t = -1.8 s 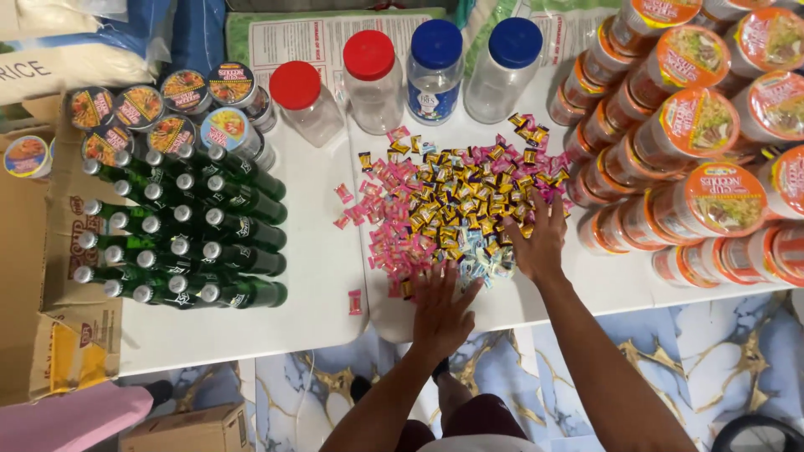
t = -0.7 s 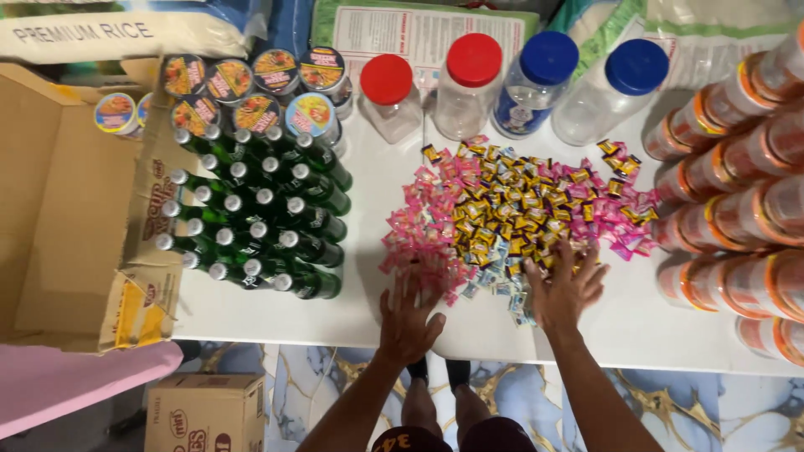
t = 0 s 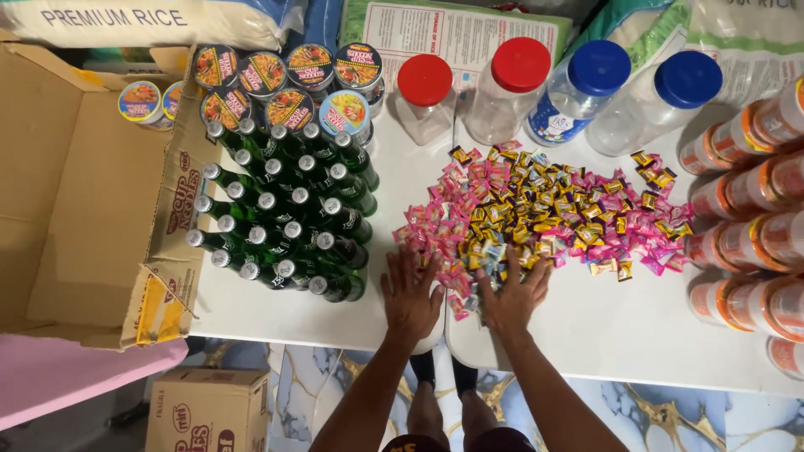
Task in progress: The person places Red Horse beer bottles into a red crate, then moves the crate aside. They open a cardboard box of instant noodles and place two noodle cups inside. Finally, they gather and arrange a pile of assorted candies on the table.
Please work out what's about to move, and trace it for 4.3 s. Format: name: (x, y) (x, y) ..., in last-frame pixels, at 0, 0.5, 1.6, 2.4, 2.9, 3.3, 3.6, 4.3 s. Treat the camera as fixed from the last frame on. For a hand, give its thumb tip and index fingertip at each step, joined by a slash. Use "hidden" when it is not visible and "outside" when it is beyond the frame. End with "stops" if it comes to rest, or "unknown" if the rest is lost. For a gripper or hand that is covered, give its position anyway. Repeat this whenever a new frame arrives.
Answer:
pile of assorted wrapped candies: (525, 221) (517, 221) (525, 214) (496, 213) (479, 217) (482, 213) (494, 211) (487, 204)
left hand: (443, 288)/(435, 254) (478, 321)/(454, 282) (627, 285)/(636, 225) (549, 259)/(548, 221) (478, 220)/(471, 206) (437, 232)/(415, 202) (480, 232)/(454, 205) (604, 206)/(624, 162)
right hand: (479, 273)/(509, 247) (459, 274)/(469, 237) (634, 231)/(680, 199) (551, 228)/(568, 206) (482, 197)/(489, 187) (444, 213)/(458, 182) (563, 217)/(589, 198) (634, 183)/(669, 159)

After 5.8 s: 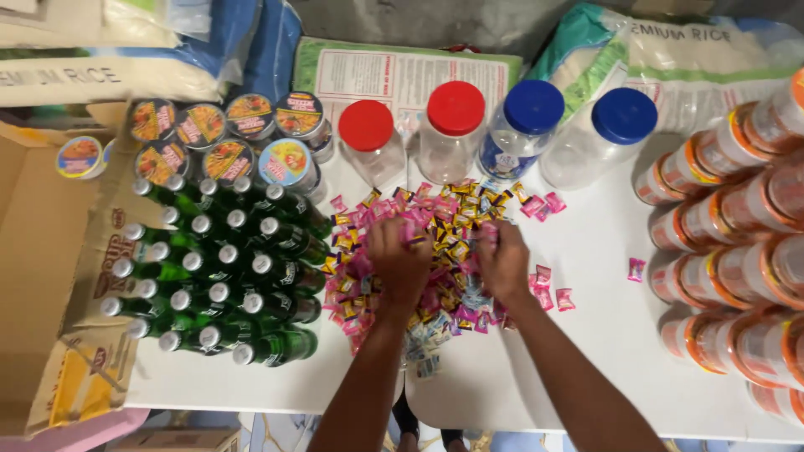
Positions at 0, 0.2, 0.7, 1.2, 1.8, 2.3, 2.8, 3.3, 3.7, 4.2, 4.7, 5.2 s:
left hand: (417, 231)/(407, 225) (385, 241)/(359, 229) (409, 237)/(398, 215) (499, 221)/(500, 176) (479, 220)/(478, 212) (394, 233)/(383, 218) (396, 242)/(378, 218) (465, 258)/(455, 232) (540, 295)/(535, 258) (498, 294)/(479, 266) (495, 288)/(477, 260) (454, 261)/(454, 245)
right hand: (484, 231)/(489, 224) (411, 234)/(417, 224) (459, 226)/(461, 217) (510, 202)/(529, 179) (488, 206)/(480, 204) (414, 208)/(412, 208) (439, 206)/(449, 191) (533, 241)/(547, 221) (589, 272)/(606, 254) (524, 285)/(525, 262) (509, 266)/(501, 252) (469, 250)/(461, 237)

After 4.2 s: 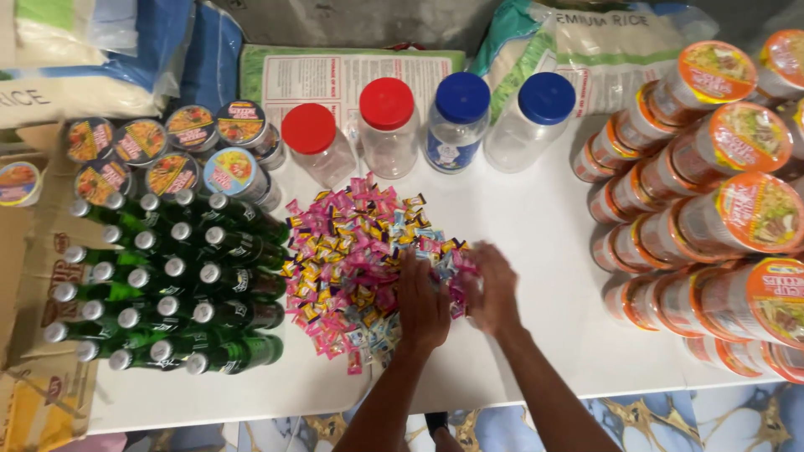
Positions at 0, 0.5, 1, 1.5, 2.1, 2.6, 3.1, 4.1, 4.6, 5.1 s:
pile of assorted wrapped candies: (371, 266) (363, 270) (356, 270) (344, 265) (349, 267) (355, 272) (350, 272) (330, 268) (334, 259) (334, 249)
left hand: (443, 287)/(424, 261) (440, 281)/(424, 255) (396, 259)/(395, 243) (284, 234)/(282, 218) (386, 302)/(386, 278) (398, 298)/(396, 274) (384, 286)/(401, 268) (298, 319)/(295, 301) (327, 355)/(308, 320) (339, 319)/(308, 291)
right hand: (470, 275)/(469, 253) (454, 259)/(448, 245) (411, 246)/(404, 235) (305, 220)/(292, 213) (480, 284)/(476, 269) (419, 292)/(425, 267) (431, 278)/(413, 265) (381, 300)/(384, 290) (347, 302)/(372, 280) (326, 296)/(339, 289)

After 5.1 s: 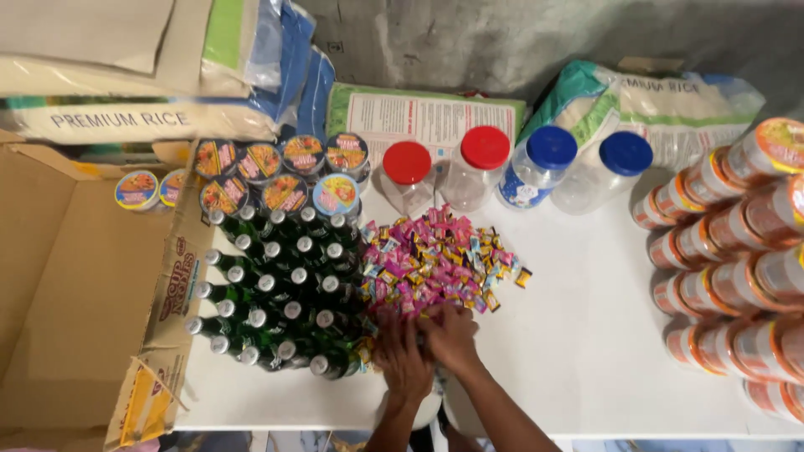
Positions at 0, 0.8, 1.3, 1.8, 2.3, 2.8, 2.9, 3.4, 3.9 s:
left hand: (432, 341)/(406, 312) (500, 272)/(480, 242) (485, 265)/(475, 245) (463, 266)/(463, 252) (403, 251)/(391, 239) (412, 255)/(398, 240) (411, 255)/(397, 241) (410, 255)/(398, 240) (445, 290)/(440, 271)
right hand: (420, 319)/(429, 313) (513, 261)/(526, 243) (509, 257)/(502, 243) (490, 257)/(474, 251) (411, 245)/(408, 235) (406, 183)/(424, 150) (399, 184)/(419, 145) (409, 192)/(400, 150) (495, 238)/(502, 225)

